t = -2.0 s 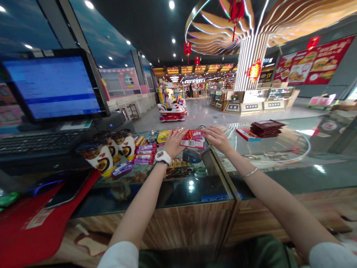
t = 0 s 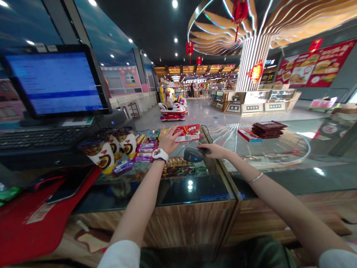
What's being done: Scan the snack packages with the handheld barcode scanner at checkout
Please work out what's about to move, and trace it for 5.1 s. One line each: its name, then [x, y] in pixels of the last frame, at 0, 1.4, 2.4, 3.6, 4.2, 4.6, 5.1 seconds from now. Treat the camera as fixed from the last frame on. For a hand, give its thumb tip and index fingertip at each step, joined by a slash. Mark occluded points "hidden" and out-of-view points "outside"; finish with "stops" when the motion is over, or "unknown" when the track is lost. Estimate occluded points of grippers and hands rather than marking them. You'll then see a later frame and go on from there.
red snack box: [187, 133] [182, 134] [181, 134] [183, 134] [194, 134] [204, 133] [236, 138]
black handheld barcode scanner: [194, 154] [204, 139] hidden [198, 152] [197, 149] stops
left hand: [179, 141]/[184, 132] [176, 142]/[179, 133] [175, 143]/[177, 133] [176, 142]/[179, 132] [188, 142]/[190, 132] [196, 141]/[199, 129] [227, 146]/[229, 131]
right hand: [207, 156]/[195, 149] [210, 145]/[207, 140] unknown

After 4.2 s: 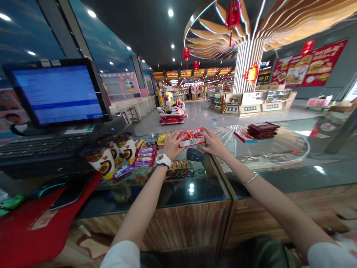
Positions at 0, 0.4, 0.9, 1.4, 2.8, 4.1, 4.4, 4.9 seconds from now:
red snack box: [191, 138] [201, 136] [233, 139] [247, 140] [243, 130] [244, 129] [243, 133] [243, 133]
left hand: [185, 145]/[187, 135] [193, 144]/[195, 132] [223, 148]/[224, 134] [232, 146]/[238, 135] [234, 142]/[239, 136] [236, 140]/[241, 133] [233, 140]/[237, 133] [208, 142]/[210, 133]
right hand: [201, 147]/[198, 133] [208, 143]/[206, 131] [242, 148]/[239, 136] [255, 154]/[250, 143] [241, 136]/[246, 133] [246, 142]/[244, 130] [238, 142]/[238, 128] [212, 146]/[209, 133]

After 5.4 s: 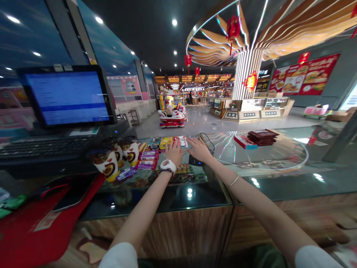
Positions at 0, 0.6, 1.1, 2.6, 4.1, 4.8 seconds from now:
red and pink snack box: [180, 141] [180, 141] [180, 141] [196, 141] [193, 144] [188, 143]
left hand: [182, 149]/[182, 142] [178, 153]/[179, 146] [180, 154]/[182, 147] [183, 148]/[187, 148] [185, 153]/[188, 142] [181, 152]/[184, 142]
right hand: [188, 150]/[185, 140] [186, 148]/[181, 141] [190, 152]/[184, 149] [205, 143]/[206, 137] [203, 150]/[198, 139] [212, 157]/[200, 152]

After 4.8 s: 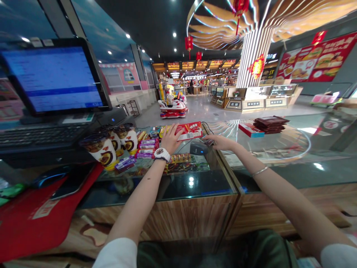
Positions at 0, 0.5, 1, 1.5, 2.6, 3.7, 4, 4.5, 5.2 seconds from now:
red and pink snack box: [189, 131] [188, 131] [185, 129] [184, 131] [184, 131] [187, 129] [187, 129] [197, 130] [229, 136]
black handheld barcode scanner: [199, 148] [200, 148] [205, 139] [207, 136] [205, 137] [197, 145] [195, 146] [195, 142] [195, 142]
left hand: [181, 140]/[184, 130] [181, 140]/[183, 130] [180, 139]/[180, 129] [179, 141]/[180, 131] [179, 140]/[180, 131] [181, 139]/[181, 128] [181, 139]/[182, 128] [190, 141]/[191, 130] [213, 143]/[218, 134]
right hand: [214, 146]/[201, 141] [210, 148]/[199, 144] [213, 144]/[205, 137] [214, 143]/[212, 137] [212, 143]/[212, 139] [204, 150]/[198, 142] [206, 150]/[197, 142] [209, 139]/[206, 130] [235, 151]/[231, 141]

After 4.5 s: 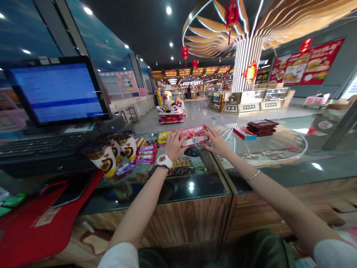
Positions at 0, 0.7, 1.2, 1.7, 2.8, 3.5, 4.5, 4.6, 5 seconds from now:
red and pink snack box: [193, 136] [223, 141] [248, 123] [247, 122] [247, 125] [244, 129] stops
left hand: [187, 147]/[188, 135] [208, 147]/[213, 139] [236, 144]/[243, 135] [235, 139]/[240, 131] [234, 141]/[241, 134] [235, 141]/[242, 134] [236, 143]/[242, 133] [233, 143]/[238, 132] [211, 148]/[214, 137]
right hand: [204, 144]/[202, 136] [230, 154]/[225, 145] [245, 138]/[248, 130] [241, 131]/[248, 127] [249, 137]/[246, 130] [251, 141]/[245, 132] [239, 142]/[240, 127] [236, 141]/[236, 127] [220, 143]/[218, 130]

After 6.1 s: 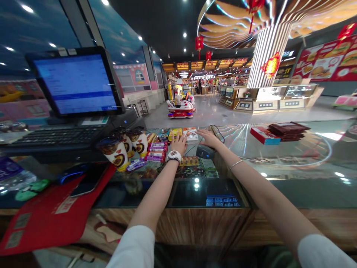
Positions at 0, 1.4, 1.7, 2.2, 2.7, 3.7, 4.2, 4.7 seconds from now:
white snack box: [190, 135] [195, 130] [205, 134] [203, 136] [202, 137] [200, 136] stops
black handheld barcode scanner: [205, 152] [205, 152] [205, 152] [205, 152] [205, 152] [206, 151] [215, 144] [227, 136]
left hand: [187, 144]/[188, 136] [190, 137]/[194, 132] [195, 139]/[199, 134] [192, 140]/[197, 135] [192, 140]/[196, 134] [190, 139]/[192, 135] stops
right hand: [199, 144]/[194, 132] [205, 139]/[200, 133] [213, 139]/[207, 135] [215, 141]/[207, 135] [211, 139]/[207, 136] [216, 153]/[206, 147] [221, 150]/[214, 143] [230, 144]/[226, 134]

